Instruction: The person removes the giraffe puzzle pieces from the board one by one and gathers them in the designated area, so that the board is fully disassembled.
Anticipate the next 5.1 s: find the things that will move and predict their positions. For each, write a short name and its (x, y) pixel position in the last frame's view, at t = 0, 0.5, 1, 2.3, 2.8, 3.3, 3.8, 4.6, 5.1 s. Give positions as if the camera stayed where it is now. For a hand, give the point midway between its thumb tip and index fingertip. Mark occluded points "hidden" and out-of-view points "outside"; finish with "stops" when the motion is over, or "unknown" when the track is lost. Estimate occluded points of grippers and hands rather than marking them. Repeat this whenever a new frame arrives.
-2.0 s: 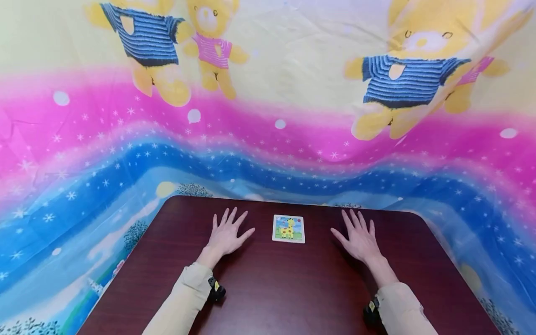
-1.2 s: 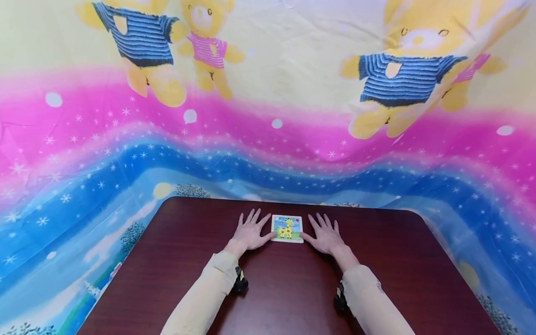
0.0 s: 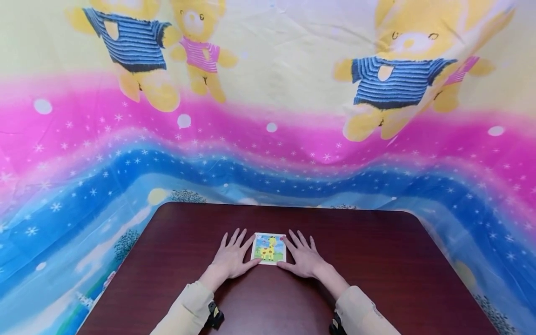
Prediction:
square giraffe puzzle board: (269, 249) (260, 255) (256, 250) stops
blue and white corner puzzle piece: (261, 241) (252, 246) (249, 242) stops
blue and yellow giraffe-head puzzle piece: (271, 241) (261, 246) (259, 243) stops
blue, green and yellow edge puzzle piece: (260, 248) (251, 254) (248, 250) stops
left hand: (259, 248) (250, 255) (249, 252) unknown
right hand: (283, 251) (274, 256) (265, 243) (252, 242) (251, 243) (252, 241) stops

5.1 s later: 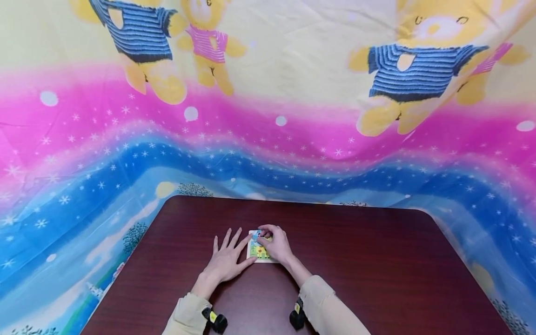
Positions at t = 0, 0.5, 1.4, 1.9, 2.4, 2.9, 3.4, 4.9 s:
blue and white corner puzzle piece: (257, 236) (270, 226) (308, 222) stops
right hand: (260, 235) (274, 224) (314, 219) (313, 219) (290, 224) (268, 237) (264, 240) (263, 238)

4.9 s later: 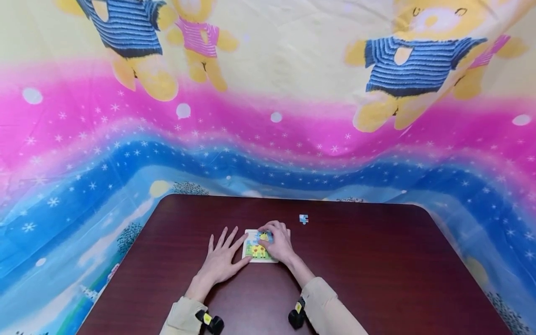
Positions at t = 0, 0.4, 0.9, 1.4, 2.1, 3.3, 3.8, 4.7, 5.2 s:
blue and yellow giraffe-head puzzle piece: (262, 236) (263, 237) (264, 237) (264, 236) (262, 235) (310, 213) (335, 214) (333, 218) (333, 220)
right hand: (260, 237) (260, 238) (260, 238) (261, 236) (261, 236) (315, 212) (340, 214) (339, 218) (340, 210)

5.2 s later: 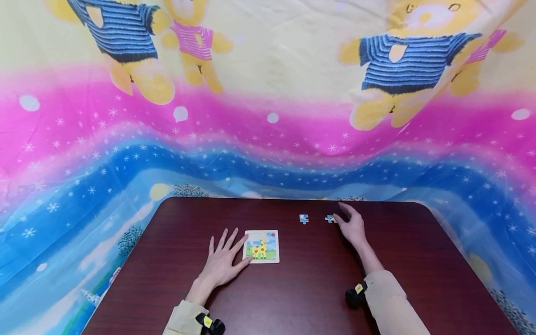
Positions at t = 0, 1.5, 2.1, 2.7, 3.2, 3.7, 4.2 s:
right hand: (340, 209) (269, 241) (270, 242) (269, 242) (269, 242) stops

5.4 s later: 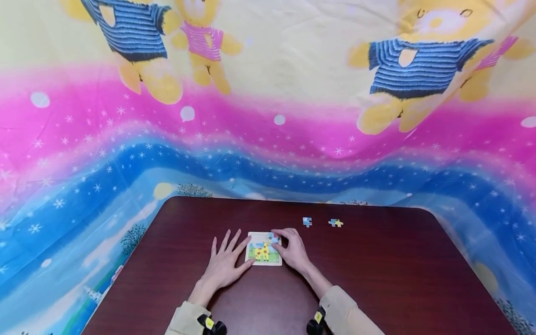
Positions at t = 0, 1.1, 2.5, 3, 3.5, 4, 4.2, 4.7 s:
blue corner puzzle piece with red dot: (274, 238) (300, 226) (364, 224) stops
right hand: (274, 238) (301, 227) (368, 225) (359, 217) (295, 235) (261, 246) stops

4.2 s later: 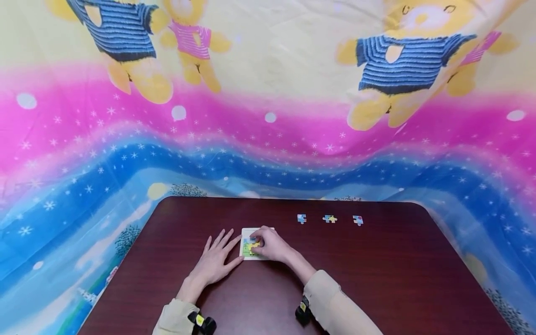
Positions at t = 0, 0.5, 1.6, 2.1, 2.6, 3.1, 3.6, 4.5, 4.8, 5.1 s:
blue, green and yellow edge puzzle piece: (248, 244) (248, 244) (249, 245) (249, 242) (249, 242) (251, 241) (256, 236) (300, 239) (303, 243) (305, 244)
right hand: (252, 245) (253, 247) (252, 247) (251, 247) (251, 245) (252, 244) (258, 236) (303, 240) (306, 244) (308, 245)

